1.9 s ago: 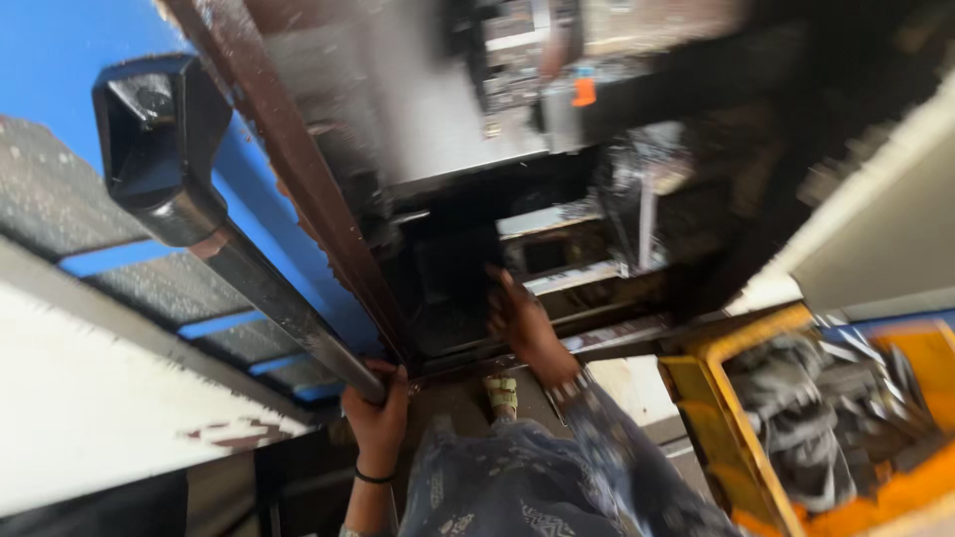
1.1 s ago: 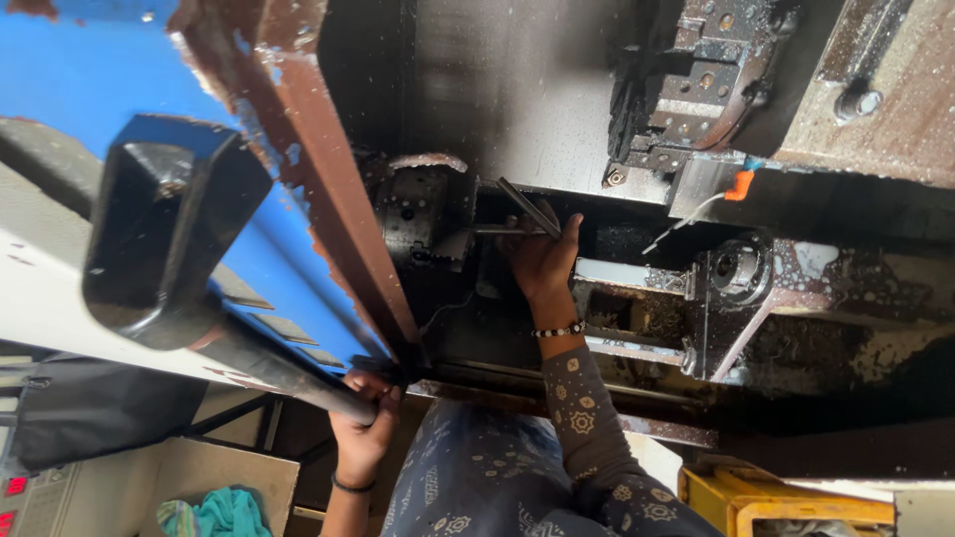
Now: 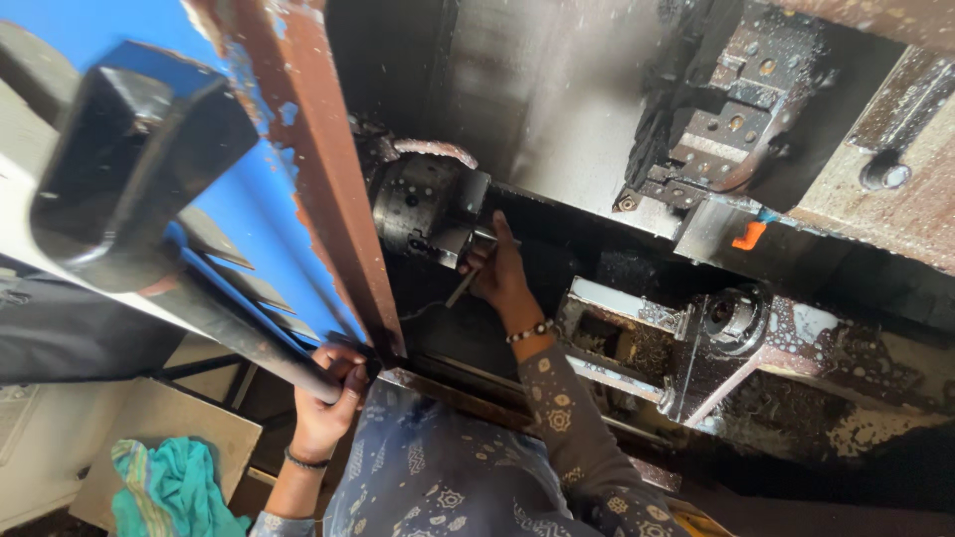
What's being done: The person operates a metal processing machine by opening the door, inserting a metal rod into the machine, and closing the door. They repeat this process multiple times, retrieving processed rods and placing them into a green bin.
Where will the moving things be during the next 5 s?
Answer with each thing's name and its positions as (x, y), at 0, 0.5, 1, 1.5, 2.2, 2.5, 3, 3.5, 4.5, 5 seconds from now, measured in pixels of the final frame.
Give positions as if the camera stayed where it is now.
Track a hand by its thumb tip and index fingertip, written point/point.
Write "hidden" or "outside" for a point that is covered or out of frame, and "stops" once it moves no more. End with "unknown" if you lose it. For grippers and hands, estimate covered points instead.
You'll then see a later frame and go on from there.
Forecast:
blue sliding machine door with windows: (187, 231) (196, 227) (200, 194) (285, 236) (349, 298) (362, 297) (477, 295) (507, 283) (507, 283) hidden
steel rod: (466, 283) (484, 336) (588, 428) (617, 528) outside outside outside outside outside outside
left hand: (362, 370)/(358, 361) (369, 371)/(363, 365) (372, 365)/(365, 359) (374, 357)/(369, 349) (388, 319)/(365, 307) (414, 354)/(383, 333) (583, 433)/(569, 409) outside outside outside
right hand: (500, 219)/(486, 230) (483, 279)/(511, 242) (602, 400)/(591, 385) outside outside outside outside outside outside outside

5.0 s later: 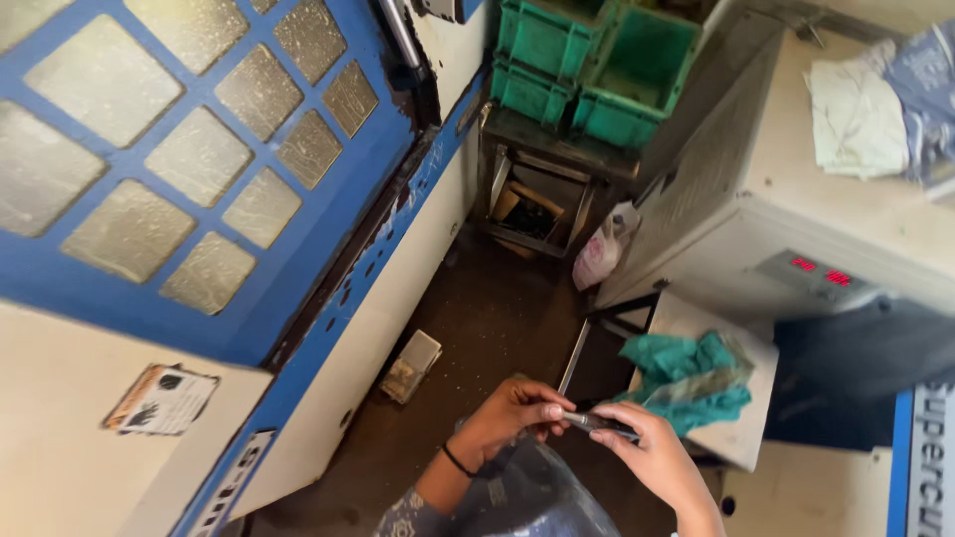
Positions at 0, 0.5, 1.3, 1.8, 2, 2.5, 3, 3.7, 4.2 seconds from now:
steel rod: (595, 424) (686, 306) (651, 124) (707, 10) (647, 50) (629, 41) (623, 46) (644, 22) outside
small square metal gauge: hidden hidden hidden hidden hidden (569, 126) (604, 40) (564, 113) (565, 151)
left hand: (558, 409)/(568, 407) (642, 294)/(652, 299) (571, 167)/(555, 153) (568, 166)/(559, 153) (563, 169)/(560, 159) (579, 123)/(571, 129) (610, 34)/(596, 36) (563, 115)/(561, 114) (559, 151)/(560, 151)
right hand: (592, 435)/(591, 413) (680, 326)/(683, 318) (648, 145)/(656, 145) (694, 39)/(682, 43) (642, 61)/(632, 63) (628, 60)/(625, 67) (624, 64)/(616, 68) (635, 43)/(625, 56) outside

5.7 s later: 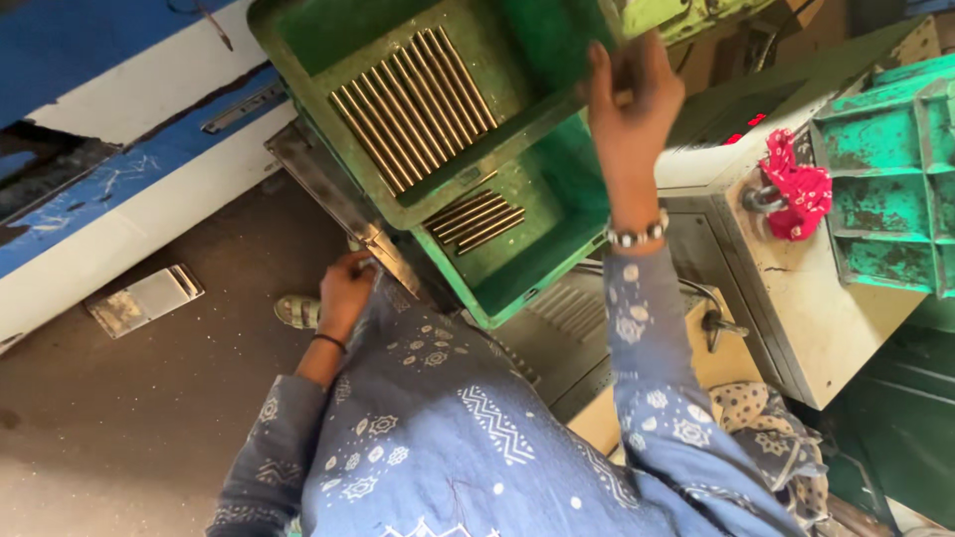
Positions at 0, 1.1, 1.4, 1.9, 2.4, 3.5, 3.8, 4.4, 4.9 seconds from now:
steel rod: hidden (504, 212) (505, 225) (514, 239) (335, 279) outside outside outside outside
left hand: (369, 265)/(367, 250) (328, 303)/(321, 294) (101, 286)/(84, 264) outside outside outside outside (8, 104)/outside outside
right hand: (601, 53)/(613, 70) (511, 212)/(518, 198) (510, 224)/(517, 211) (502, 226)/(506, 220) (337, 270)/(331, 247) outside outside outside outside

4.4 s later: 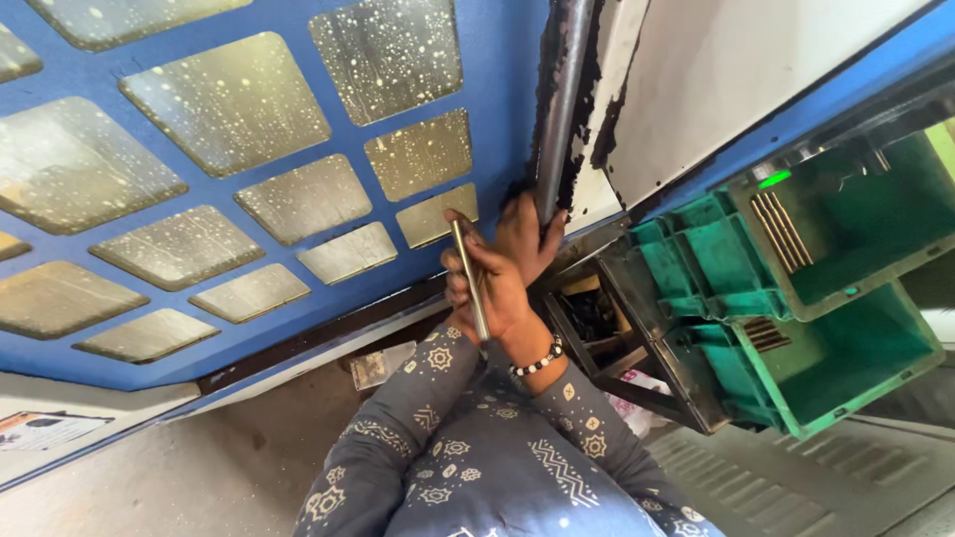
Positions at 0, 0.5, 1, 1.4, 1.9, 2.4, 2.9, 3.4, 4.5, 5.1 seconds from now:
right hand: (470, 241)/(447, 218) (468, 240)/(445, 228) (465, 241)/(443, 231) (458, 245)/(438, 234) (466, 243)/(450, 230) (468, 238)/(457, 225) (470, 244)/(458, 227) (459, 249)/(450, 228) (471, 233)/(453, 228) (471, 234)/(450, 242)

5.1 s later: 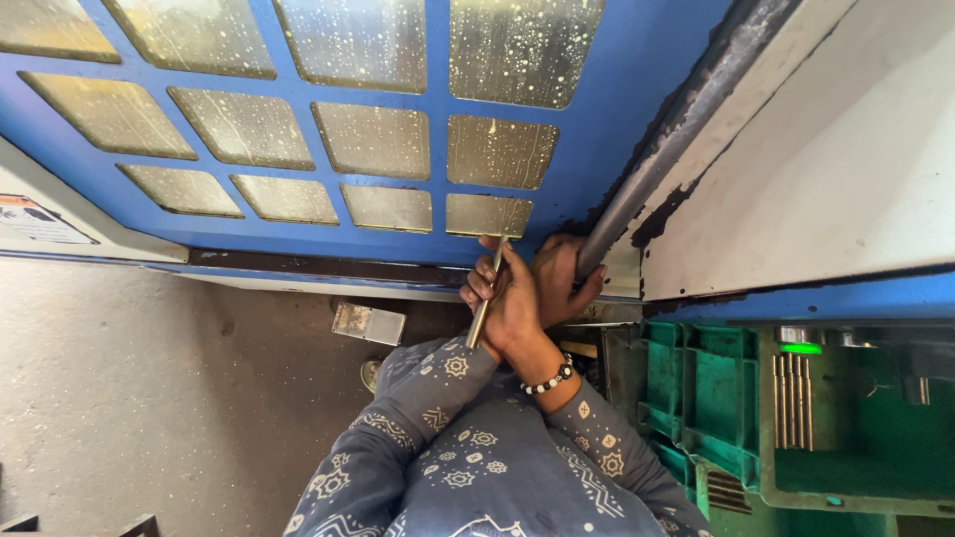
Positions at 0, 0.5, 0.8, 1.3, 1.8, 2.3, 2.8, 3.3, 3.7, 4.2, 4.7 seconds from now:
steel rod: (486, 292) (476, 284) (474, 276) (475, 284) (477, 287) (479, 283) (479, 283) (479, 283) (479, 283) (475, 281) (465, 289)
right hand: (505, 246)/(482, 243) (510, 247)/(491, 243) (511, 248)/(496, 238) (513, 247)/(490, 244) (509, 247)/(487, 247) (503, 249)/(486, 247) (495, 257)/(487, 252) (495, 255)/(486, 249) (494, 255)/(485, 250) (492, 253)/(483, 248) (487, 258)/(474, 253)

